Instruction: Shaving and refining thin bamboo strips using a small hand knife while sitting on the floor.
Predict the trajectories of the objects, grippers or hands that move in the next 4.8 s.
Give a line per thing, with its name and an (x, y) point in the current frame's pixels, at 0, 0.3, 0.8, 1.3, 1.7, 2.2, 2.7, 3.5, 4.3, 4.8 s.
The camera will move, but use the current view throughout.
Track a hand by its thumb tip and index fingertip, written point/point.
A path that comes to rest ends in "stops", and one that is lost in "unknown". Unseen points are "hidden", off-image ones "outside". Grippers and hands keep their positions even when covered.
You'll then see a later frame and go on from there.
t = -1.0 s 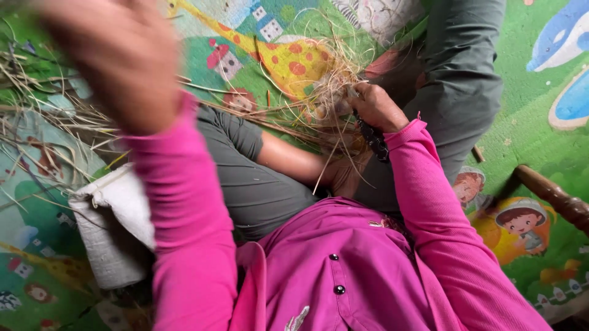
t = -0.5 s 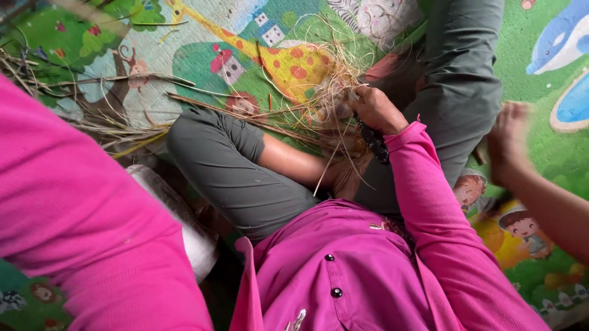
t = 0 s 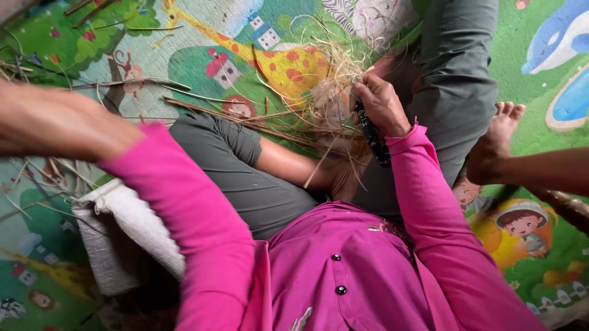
long thin bamboo strip: hidden (153, 151) (261, 148) (289, 146) (299, 126) (294, 146) (285, 160) (295, 136) (290, 156) (296, 147)
small black-handled knife: (369, 127) (363, 123) (335, 145) (334, 139) (331, 151) (342, 136) (377, 96) (326, 163) (351, 120) (338, 141)
left hand: outside (166, 117)/(174, 129) (264, 128)/(269, 124) (314, 150)/(321, 156) (299, 139)/(299, 133) (285, 162)/(291, 157) (257, 201)/(262, 195) (286, 157)/(291, 151) (274, 183)/(282, 165) (290, 159)/(298, 159)
right hand: (353, 87)/(353, 92) (351, 86)/(349, 92) (316, 116)/(304, 103) (315, 112)/(308, 110) (310, 125)/(300, 123) (322, 111)/(318, 115) (363, 62)/(351, 59) (305, 139)/(292, 134) (336, 97)/(329, 99) (317, 118)/(317, 127)

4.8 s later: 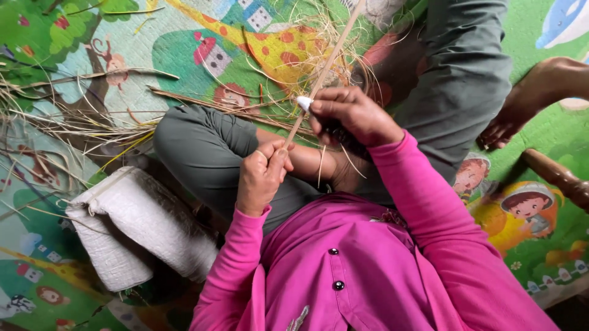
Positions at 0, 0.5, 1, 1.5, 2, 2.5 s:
long thin bamboo strip: (291, 138) (282, 158) (238, 158) (284, 134) (271, 158) (245, 166)
small black-handled knife: (336, 131) (382, 85) (349, 122) (321, 154) (358, 104) (410, 60)
left hand: (285, 151)/(294, 150) (262, 187)/(271, 182) (215, 196)/(222, 188) (279, 145)/(280, 139) (257, 176)/(258, 168) (218, 197)/(219, 189)
right hand: (313, 105)/(313, 116) (367, 52)/(354, 52) unknown

